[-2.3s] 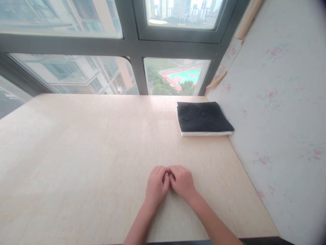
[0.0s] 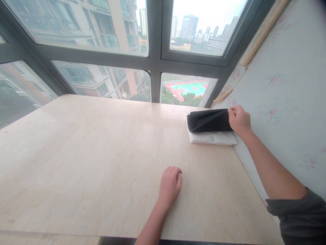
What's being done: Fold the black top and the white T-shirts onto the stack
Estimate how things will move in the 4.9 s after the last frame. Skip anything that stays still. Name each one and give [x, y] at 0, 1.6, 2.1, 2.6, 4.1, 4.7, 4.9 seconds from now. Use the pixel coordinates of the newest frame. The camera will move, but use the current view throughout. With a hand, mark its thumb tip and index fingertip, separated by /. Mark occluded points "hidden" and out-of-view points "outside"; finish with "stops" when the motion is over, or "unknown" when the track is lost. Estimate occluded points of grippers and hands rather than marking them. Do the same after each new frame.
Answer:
black top: [210, 120] [161, 196] [160, 158] [101, 144] [107, 153] [102, 158] [102, 158]
cream-white T-shirt: [211, 137] [211, 137] [211, 137] [211, 137] [211, 137] [210, 127] [210, 126]
right hand: [230, 111]/[229, 110] [176, 173]/[171, 165] [216, 79]/[206, 81] [160, 57]/[151, 47] [202, 167]/[198, 162] [208, 131]/[203, 126] [209, 132]/[204, 127]

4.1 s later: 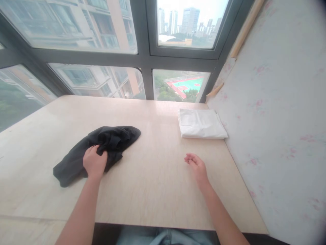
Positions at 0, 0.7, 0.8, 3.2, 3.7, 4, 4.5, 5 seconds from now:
black top: [99, 148] [61, 174] stops
cream-white T-shirt: [202, 122] [199, 122] [199, 122] [140, 119] [116, 137] [54, 120] [104, 148] [102, 153]
left hand: [105, 150]/[101, 146] [150, 155]/[152, 156] [149, 156]/[151, 157] [143, 161]/[149, 152] [48, 141]/[43, 136] unknown
right hand: [189, 160]/[187, 156] [200, 126]/[195, 121] [200, 126]/[196, 123] unknown

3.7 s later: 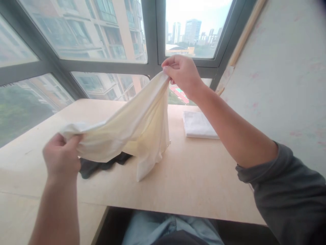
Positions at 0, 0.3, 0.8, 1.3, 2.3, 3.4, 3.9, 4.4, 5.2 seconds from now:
cream-white T-shirt: [135, 129] [96, 113] [118, 143] [116, 147] stops
white T-shirt with dark trim: [199, 124] [199, 124] [199, 124] [199, 124] [201, 120] [201, 109] [168, 128] [161, 140] [170, 145]
right hand: [158, 67]/[164, 68] [85, 28]/[102, 31] [168, 131]/[165, 131] [206, 126]/[203, 120] [205, 124]/[205, 126] [214, 89]/[213, 89] [188, 78]/[190, 78] [170, 52]/[173, 60] [191, 83]/[191, 83]

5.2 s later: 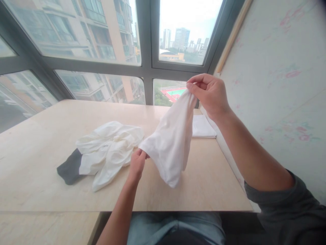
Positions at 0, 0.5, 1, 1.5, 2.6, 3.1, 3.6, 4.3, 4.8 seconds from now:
white T-shirt with dark trim: [171, 140] [127, 121] [81, 109] hidden [107, 146] [109, 150] stops
white T-shirt with black print: [203, 126] [203, 126] [203, 126] [203, 126] [203, 126] [203, 126] [202, 105] [193, 104] [183, 107]
left hand: [148, 148]/[148, 152] [80, 105]/[80, 92] unknown
right hand: [186, 86]/[186, 85] [181, 88]/[180, 88] [106, 62]/[96, 55] [169, 140]/[165, 139] [195, 125]/[194, 126] [196, 125]/[195, 124] [195, 126]/[193, 125] [198, 122]/[197, 122] [207, 112]/[204, 112]

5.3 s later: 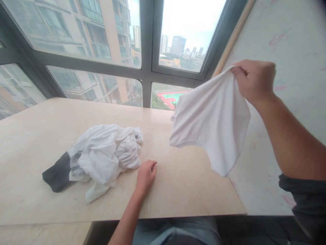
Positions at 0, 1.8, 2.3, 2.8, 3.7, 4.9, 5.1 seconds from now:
white T-shirt with black print: [214, 122] [159, 161] [92, 99] [111, 142] [110, 145] stops
plain white T-shirt: [194, 133] [194, 133] [194, 133] [194, 133] [194, 133] [195, 111] [195, 111]
left hand: [155, 166]/[157, 165] [145, 145]/[142, 136] unknown
right hand: [236, 67]/[231, 68] [165, 101]/[173, 109] [138, 61]/[140, 71] [159, 126]/[159, 124] [195, 136]/[192, 133] [195, 132]/[193, 132] [195, 132]/[194, 132]

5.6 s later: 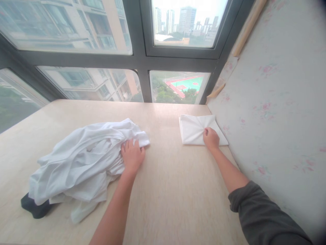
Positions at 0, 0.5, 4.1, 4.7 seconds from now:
plain white T-shirt: [201, 129] [201, 130] [93, 156] [80, 166]
left hand: [143, 149]/[141, 142] [160, 165]/[161, 157] [105, 156]/[97, 145] [182, 196]/[184, 198]
right hand: [206, 131]/[205, 130] [206, 132]/[205, 131] [152, 161]/[147, 160] [180, 181]/[178, 185]

